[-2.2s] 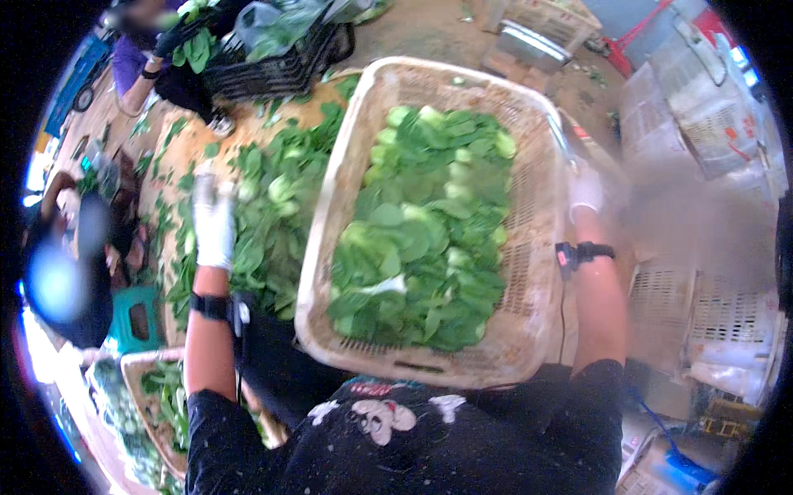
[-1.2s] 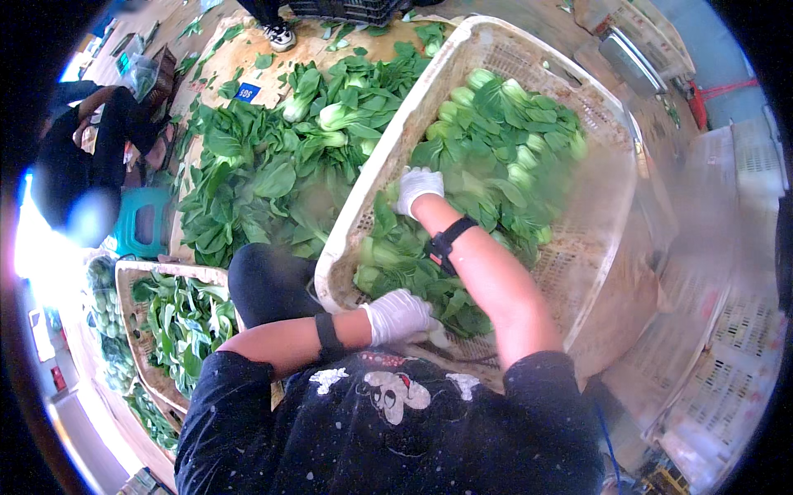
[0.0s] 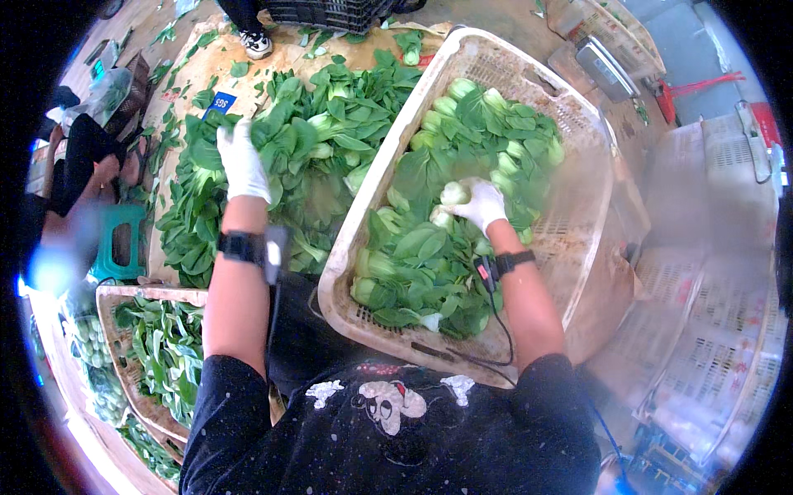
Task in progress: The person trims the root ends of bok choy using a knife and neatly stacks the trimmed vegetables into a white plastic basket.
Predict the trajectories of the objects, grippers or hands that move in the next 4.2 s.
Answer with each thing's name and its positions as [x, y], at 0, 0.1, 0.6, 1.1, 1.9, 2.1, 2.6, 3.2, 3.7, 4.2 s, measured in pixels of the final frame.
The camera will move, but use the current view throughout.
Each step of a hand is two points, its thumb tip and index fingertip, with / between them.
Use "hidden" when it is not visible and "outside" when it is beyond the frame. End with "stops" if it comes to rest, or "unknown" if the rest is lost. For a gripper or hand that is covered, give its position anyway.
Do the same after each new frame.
knife with wooden handle: [611, 136] [611, 136] [611, 136] [611, 136] [623, 163] [523, 169] [190, 434] [195, 427] [210, 379] [240, 333]
bok choy head: [254, 142] [227, 144] [227, 144] [227, 144] hidden hidden hidden hidden hidden hidden
bok choy head: [455, 194] [477, 200] [267, 117] [280, 97] hidden hidden hidden hidden hidden hidden
bok choy head: [441, 219] [441, 219] [444, 218] [474, 231] [390, 178] [286, 256] [194, 407] [205, 412] [218, 425] [159, 279]
left hand: [252, 117]/[245, 112] [344, 141]/[318, 108] [269, 105]/[269, 108] [475, 267]/[469, 187] [417, 193]/[397, 160] [324, 267]/[281, 225] [210, 406]/[185, 401] [209, 407]/[195, 415] [222, 426]/[206, 416] [121, 282]/[130, 266]
right hand: [449, 211]/[468, 186] [461, 216]/[481, 187] [448, 231]/[456, 210] [463, 255]/[483, 217] [607, 165]/[616, 167] [508, 188]/[517, 157] [228, 399]/[210, 389] [216, 403]/[211, 391] [227, 369]/[228, 355] [293, 340]/[297, 328]

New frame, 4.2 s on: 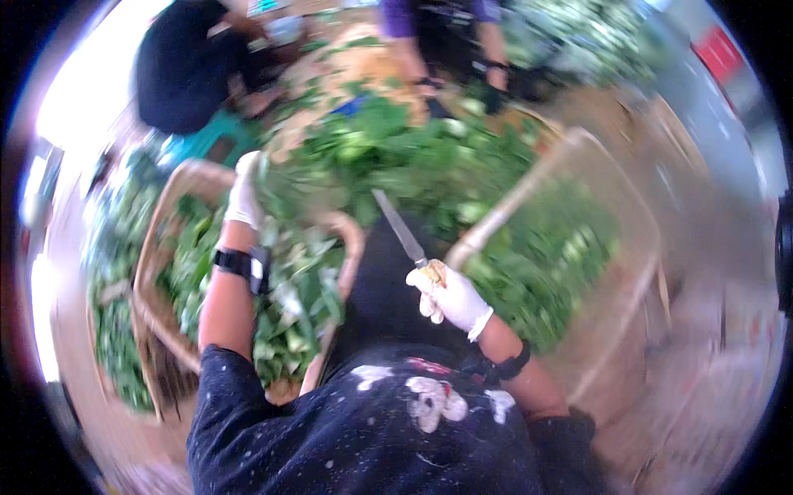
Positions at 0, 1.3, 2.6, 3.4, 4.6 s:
knife with wooden handle: [408, 240] [658, 244] stops
bok choy head: hidden [537, 215] [490, 157] hidden hidden
bok choy head: hidden hidden [493, 250] [526, 211] hidden
left hand: [247, 162]/[261, 159] [508, 326]/[516, 292] [506, 151]/[490, 126] [526, 184]/[529, 176] [518, 309]/[542, 279]
right hand: [421, 282]/[418, 279] [534, 217]/[535, 216] [493, 258]/[501, 257] [546, 250]/[578, 217] [545, 271]/[547, 276]

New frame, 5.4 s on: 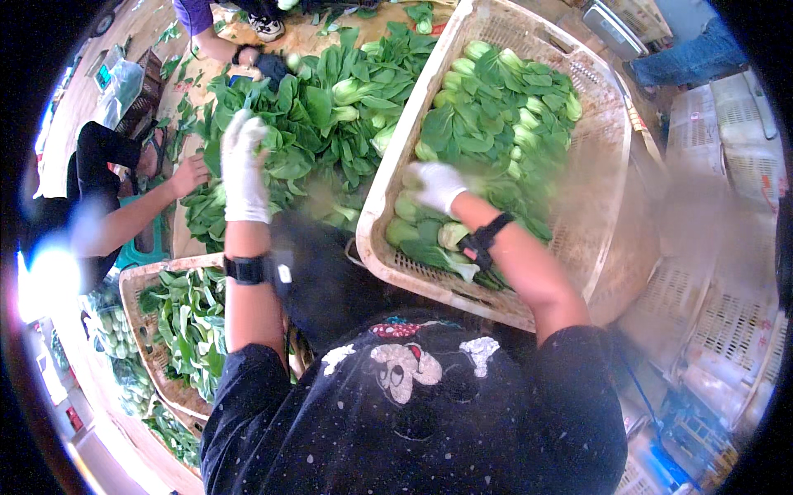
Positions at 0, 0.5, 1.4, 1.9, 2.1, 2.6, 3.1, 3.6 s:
bok choy head: [454, 236] [454, 236] [418, 190] [257, 112] [243, 124] stops
bok choy head: hidden [459, 206] [459, 206] [466, 208] [470, 203] [446, 213] [432, 207] [420, 201]
left hand: [254, 125]/[250, 113] [444, 212]/[438, 193] [396, 147]/[402, 131] [224, 108]/[231, 103] [395, 176]/[381, 122] [415, 164]/[435, 171] [411, 167]/[425, 171] [421, 171]/[423, 166]
right hand: [419, 189]/[418, 173] [467, 250]/[457, 221] [499, 197]/[501, 186] [465, 229]/[474, 200] [467, 229]/[472, 189] [481, 193]/[468, 185] [436, 276]/[448, 269] [410, 247]/[424, 234]

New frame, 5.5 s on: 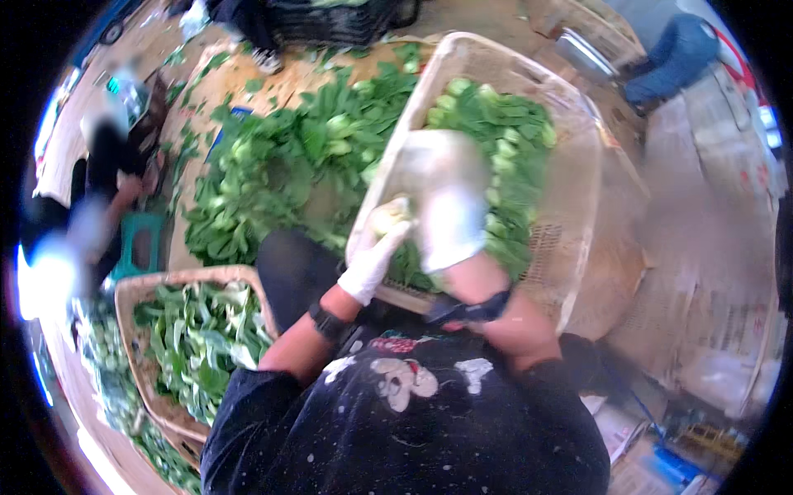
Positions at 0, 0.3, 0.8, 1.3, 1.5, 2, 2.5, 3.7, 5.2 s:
knife with wooden handle: [592, 111] [592, 111] [600, 125] [278, 302] [239, 343] [245, 294] [606, 197] [587, 112] [581, 109]
bok choy head: [392, 220] [355, 237] [365, 232] [290, 282] [254, 322] [202, 348] [263, 150] hidden hidden
left hand: [403, 235]/[405, 210] [360, 223]/[355, 203] [366, 218]/[359, 201] [308, 301]/[290, 282] [263, 331]/[241, 320] [174, 370]/[176, 338] [198, 170]/[208, 160] [436, 196]/[436, 189] [361, 127]/[375, 124]
right hand: [421, 177]/[412, 163] [513, 81]/[523, 72] [589, 132]/[599, 130] [330, 293]/[301, 266] [282, 316]/[258, 304] [283, 294]/[294, 291] [600, 199]/[602, 199] [590, 130]/[602, 129] [422, 227]/[415, 184]

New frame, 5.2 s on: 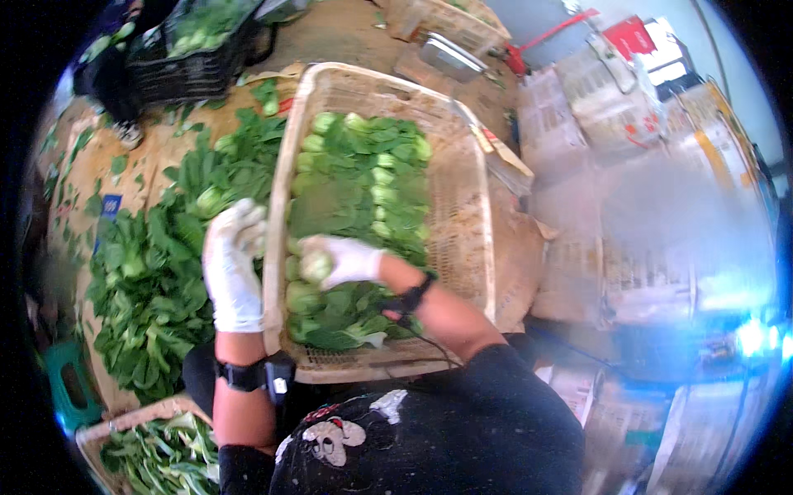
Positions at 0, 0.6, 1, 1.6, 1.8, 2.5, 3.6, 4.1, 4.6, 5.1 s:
bok choy head: [317, 265] [328, 248] [238, 231] [102, 302] [102, 302] hidden hidden hidden hidden hidden
bok choy head: hidden hidden hidden [366, 273] [379, 259] [118, 270] [132, 254] hidden hidden hidden
bok choy head: hidden hidden hidden hidden hidden [305, 323] [341, 328] [354, 327] [378, 319] [378, 356]
left hand: [234, 218]/[247, 206] [353, 269]/[326, 209] [222, 207]/[238, 190] [270, 214]/[270, 188] [352, 289]/[330, 214] [92, 278]/[107, 280] [94, 269]/[105, 265] [268, 270]/[279, 261] [381, 341]/[360, 283] [363, 389]/[367, 308]
right hand: [322, 291]/[301, 248] [332, 271]/[334, 216] [315, 260]/[310, 253] [371, 304]/[345, 254] [386, 293]/[359, 223] [323, 335]/[299, 300] [348, 319]/[333, 316] [365, 334]/[340, 315] [388, 326]/[366, 291] [419, 227]/[345, 177]

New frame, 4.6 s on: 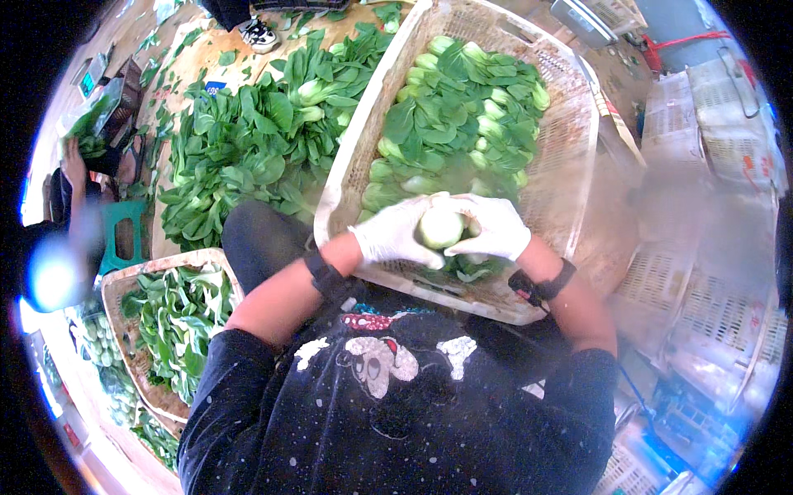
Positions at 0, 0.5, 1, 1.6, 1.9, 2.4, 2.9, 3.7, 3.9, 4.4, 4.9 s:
knife with wooden handle: [593, 89] [593, 89] [593, 89] [593, 89] [593, 89] [593, 89] [593, 89] [591, 86] [563, 88] [228, 298] [184, 367]
bok choy head: [441, 228] [412, 237] [186, 161] [186, 138] hidden hidden hidden hidden hidden hidden hidden
bok choy head: hidden hidden [428, 245] [363, 181] [211, 136] [195, 139] hidden hidden hidden hidden hidden
bok choy head: [418, 207] [418, 207] [418, 207] [414, 209] [413, 209] [413, 214] [448, 210] [400, 181] [391, 166] [232, 270] [195, 343]
left hand: [438, 259]/[440, 195] [388, 283]/[431, 205] [159, 137]/[172, 135] [369, 186]/[360, 140] [191, 126]/[199, 127] [284, 129]/[283, 112] [441, 244]/[443, 191] [405, 174]/[406, 153] [397, 165]/[392, 136] [254, 290]/[228, 267] [205, 353]/[188, 343]
right hand: [452, 249]/[444, 204] [504, 112]/[441, 61] [438, 255]/[432, 241] [424, 200]/[424, 163] [422, 223]/[425, 196] [418, 229]/[415, 205] [437, 229]/[444, 181] [591, 109]/[601, 109] [559, 109]/[570, 102] [287, 276]/[259, 259] [219, 334]/[193, 330]

